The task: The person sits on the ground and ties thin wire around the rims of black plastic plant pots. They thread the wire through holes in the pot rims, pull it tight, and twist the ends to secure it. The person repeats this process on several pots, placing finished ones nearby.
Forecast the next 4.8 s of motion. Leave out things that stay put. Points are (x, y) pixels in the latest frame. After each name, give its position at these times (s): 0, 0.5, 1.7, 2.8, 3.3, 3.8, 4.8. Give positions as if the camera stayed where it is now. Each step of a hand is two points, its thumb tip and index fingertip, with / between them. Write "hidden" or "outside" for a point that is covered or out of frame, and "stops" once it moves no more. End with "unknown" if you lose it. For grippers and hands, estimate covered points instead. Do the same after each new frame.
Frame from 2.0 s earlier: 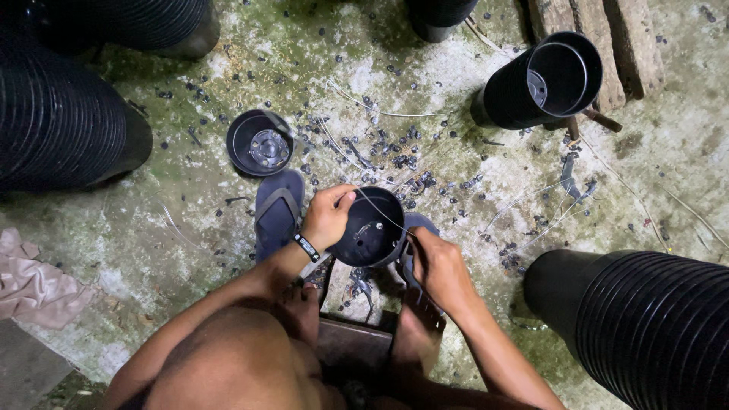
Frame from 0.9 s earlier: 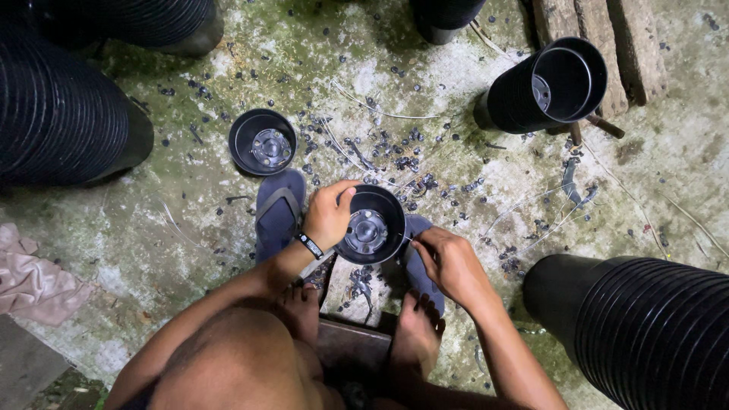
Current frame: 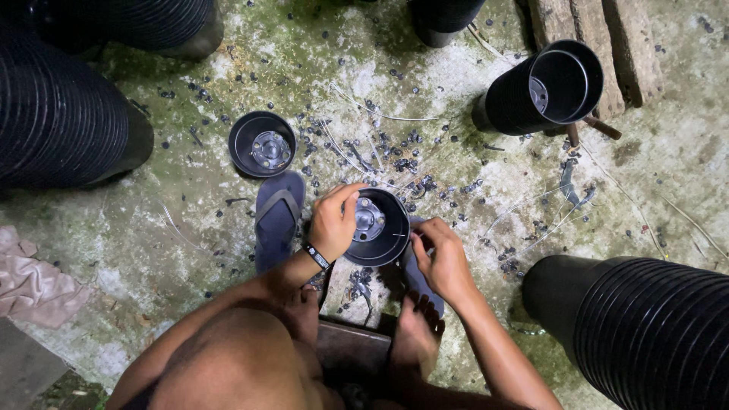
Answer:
black plastic plant pot: (372, 227) (375, 227) (378, 230) (381, 233) (385, 240) stops
thin wire with hook: (401, 216) (399, 210) (380, 204) (385, 206) (388, 206) (386, 204) (393, 205)
left hand: (354, 192)/(363, 183) (353, 197)/(360, 190) (344, 213)/(322, 161) (382, 206)/(379, 201) (379, 202)/(378, 199) (379, 193)/(377, 192) (386, 202)/(384, 200)
right hand: (414, 238)/(412, 230) (414, 232)/(417, 231) (415, 228)/(416, 224) (411, 225)/(415, 219) (409, 223)/(410, 217) (401, 222)/(410, 216) (402, 221)/(408, 219)

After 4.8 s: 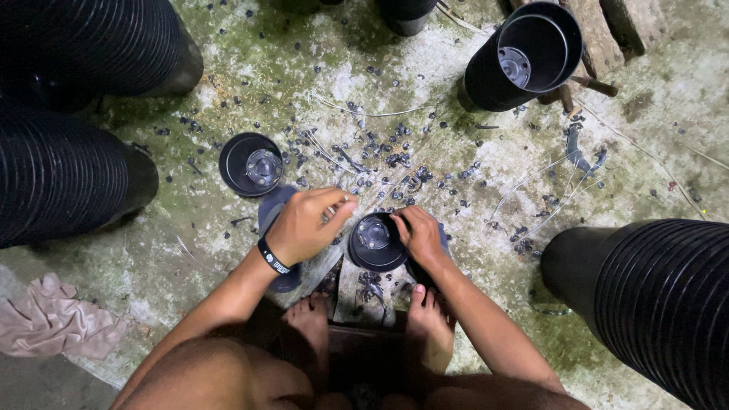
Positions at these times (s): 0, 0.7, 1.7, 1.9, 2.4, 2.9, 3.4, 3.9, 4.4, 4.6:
black plastic plant pot: (378, 241) (372, 256) (378, 270) (378, 274) (381, 278) (378, 277) (379, 284) stops
thin wire with hook: (374, 205) (384, 244) (400, 240) (423, 230) (395, 203) (378, 209) (375, 212) (395, 230) (442, 297) (441, 296)
left hand: (353, 205)/(354, 203) (371, 229)/(377, 220) (378, 241)/(380, 235) (383, 246)/(383, 240) (384, 245)/(381, 240) (382, 245)/(384, 240) (384, 251)/(385, 249) (390, 250)/(390, 249) (387, 253)/(377, 250) (385, 254)/(380, 252)
right hand: (393, 218)/(399, 215) (379, 228)/(385, 221) (389, 239)/(388, 228) (390, 240)/(388, 236) (390, 238)/(390, 234) (390, 253)/(386, 246) (390, 260)/(385, 252) (397, 271)/(384, 257) (389, 252)/(384, 245) (389, 251)/(385, 241)

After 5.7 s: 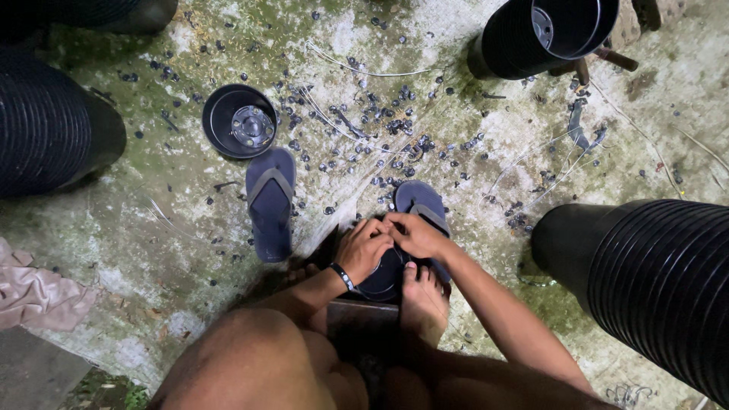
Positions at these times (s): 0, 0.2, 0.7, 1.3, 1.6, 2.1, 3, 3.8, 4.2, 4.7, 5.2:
black plastic plant pot: (378, 270) (379, 270) (377, 270) (377, 270) (376, 269) (375, 269) (381, 266) (376, 234) (398, 184) (393, 213) (402, 223)
thin wire with hook: (416, 279) (413, 283) (402, 299) (379, 291) (369, 286) (359, 282) (394, 299) (338, 262) (401, 182) (345, 193) (295, 162)
left hand: (389, 245)/(388, 243) (386, 245)/(386, 244) (384, 239)/(384, 235) (381, 239)/(378, 237) (379, 237)/(379, 235) (379, 238)/(379, 234) (376, 240)/(378, 235) (378, 200)/(379, 197) (404, 129)/(400, 125) (400, 143)/(397, 142) (407, 155)/(407, 157)
right hand: (387, 230)/(387, 232) (389, 231)/(389, 233) (391, 238)/(387, 231) (389, 242)/(391, 235) (387, 246)/(389, 240) (388, 259)/(385, 244) (386, 241)/(389, 236) (397, 208)/(393, 203) (430, 141)/(430, 133) (420, 171)/(422, 158) (420, 174)/(429, 165)

